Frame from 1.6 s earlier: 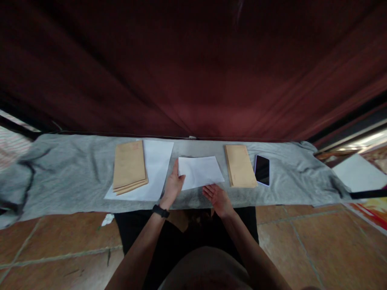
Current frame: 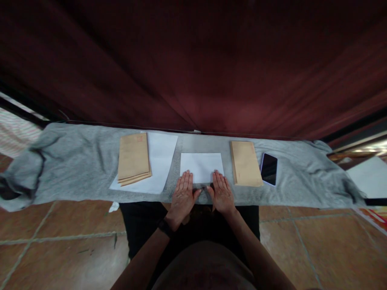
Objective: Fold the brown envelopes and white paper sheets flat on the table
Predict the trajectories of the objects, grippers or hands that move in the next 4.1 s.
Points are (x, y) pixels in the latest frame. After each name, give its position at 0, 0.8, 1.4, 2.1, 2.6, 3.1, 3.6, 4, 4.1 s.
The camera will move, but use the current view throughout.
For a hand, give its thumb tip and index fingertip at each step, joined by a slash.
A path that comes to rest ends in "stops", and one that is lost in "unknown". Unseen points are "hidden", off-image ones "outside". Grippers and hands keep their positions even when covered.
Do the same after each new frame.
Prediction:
left hand: (199, 190)/(192, 174) (202, 181)/(205, 168) (198, 176)/(195, 164) (195, 173)/(192, 161) (200, 170)/(200, 160) (194, 169)/(189, 157) (201, 169)/(200, 157) (199, 166)/(200, 156) (198, 165)/(196, 155)
right hand: (208, 188)/(213, 173) (202, 179)/(203, 167) (206, 176)/(211, 165) (211, 174)/(215, 163) (202, 169)/(204, 160) (209, 168)/(214, 159) (205, 164)/(205, 157) (202, 163)/(202, 155) (202, 163)/(204, 155)

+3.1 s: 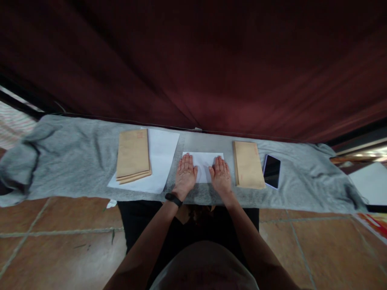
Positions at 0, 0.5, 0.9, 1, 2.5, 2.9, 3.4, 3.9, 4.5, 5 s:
left hand: (195, 168)/(191, 156) (202, 169)/(202, 157) (201, 166)/(201, 155) (200, 165)/(198, 155) (207, 188)/(208, 174) (209, 198)/(209, 182) (207, 199)/(208, 187) (208, 199)/(209, 186) (206, 197)/(208, 183) (196, 196)/(189, 179)
right hand: (210, 169)/(216, 159) (207, 165)/(207, 156) (204, 162)/(204, 154) (204, 163)/(206, 154) (205, 187)/(205, 174) (210, 187)/(205, 177) (203, 177)/(200, 168) (202, 162)/(201, 153) (210, 178)/(212, 166) (216, 180)/(221, 169)

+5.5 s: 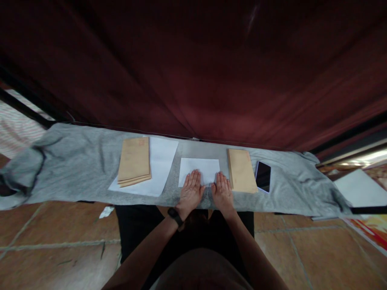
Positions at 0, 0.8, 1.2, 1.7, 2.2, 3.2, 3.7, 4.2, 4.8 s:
folded white paper sheet: (200, 172) (200, 172) (200, 172) (200, 172) (200, 172) (199, 172) (198, 160) (201, 174) (200, 176)
left hand: (203, 186)/(200, 173) (203, 172)/(199, 162) (195, 172)/(189, 162) (194, 173)/(192, 163) (194, 173)/(190, 163) (187, 175)/(185, 174) (182, 166)/(183, 170) (193, 191)/(200, 187) (203, 195)/(205, 186)
right hand: (214, 185)/(218, 174) (213, 185)/(218, 174) (214, 185)/(218, 174) (200, 172)/(200, 163) (209, 173)/(214, 163) (214, 177)/(219, 167) (217, 180)/(219, 170) (219, 188)/(219, 171) (215, 196)/(206, 189)

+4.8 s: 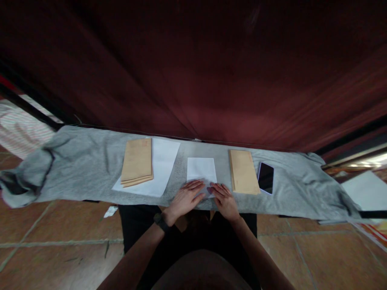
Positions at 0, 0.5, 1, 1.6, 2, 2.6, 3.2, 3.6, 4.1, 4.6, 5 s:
left hand: (204, 196)/(206, 187) (211, 176)/(211, 166) (194, 176)/(192, 166) (199, 199)/(201, 188) (195, 200)/(198, 190) (195, 200)/(200, 192) (201, 194)/(205, 185) (206, 195)/(202, 180) (195, 199)/(197, 186) (189, 198)/(199, 189) (213, 194)/(212, 183)
right hand: (216, 197)/(207, 190) (216, 197)/(208, 190) (216, 198)/(207, 189) (212, 195)/(207, 185) (193, 191)/(193, 179) (208, 196)/(211, 182) (207, 199)/(208, 185) (207, 199)/(208, 185) (207, 198)/(208, 185) (209, 198)/(206, 188) (212, 198)/(206, 188)

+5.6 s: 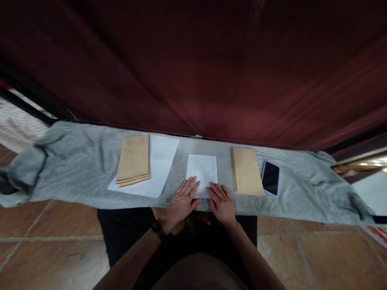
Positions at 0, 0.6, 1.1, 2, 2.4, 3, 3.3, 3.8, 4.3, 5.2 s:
left hand: (199, 200)/(200, 184) (190, 192)/(195, 190) (185, 194)/(196, 188) (187, 195)/(196, 186) (187, 194)/(196, 189) (209, 194)/(211, 183) (207, 182)/(206, 170) (205, 174)/(205, 165) (210, 171)/(210, 160) (191, 195)/(202, 188)

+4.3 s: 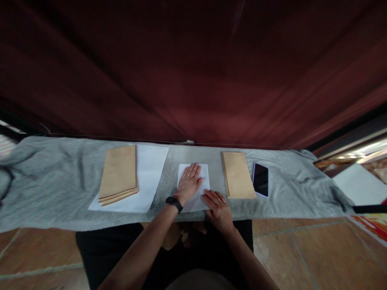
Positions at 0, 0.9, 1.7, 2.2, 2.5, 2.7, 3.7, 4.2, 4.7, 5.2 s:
folded white paper sheet: (193, 186) (193, 186) (193, 186) (193, 184) (188, 178) (188, 171) (195, 187) stops
left hand: (202, 179)/(201, 167) (183, 206)/(194, 197) (190, 209)/(193, 197) (185, 208)/(190, 200) (172, 191)/(178, 188) (170, 188)/(173, 186) (174, 194)/(172, 184) (199, 188)/(198, 176) (191, 184)/(186, 172) (181, 188)/(174, 177)
right hand: (210, 209)/(201, 197) (211, 205)/(202, 192) (200, 211)/(204, 194) (210, 208)/(207, 195) (219, 192)/(219, 183) (216, 189)/(211, 183) (196, 195)/(195, 183) (200, 190)/(196, 178) (198, 183)/(201, 172) (205, 185)/(213, 173)

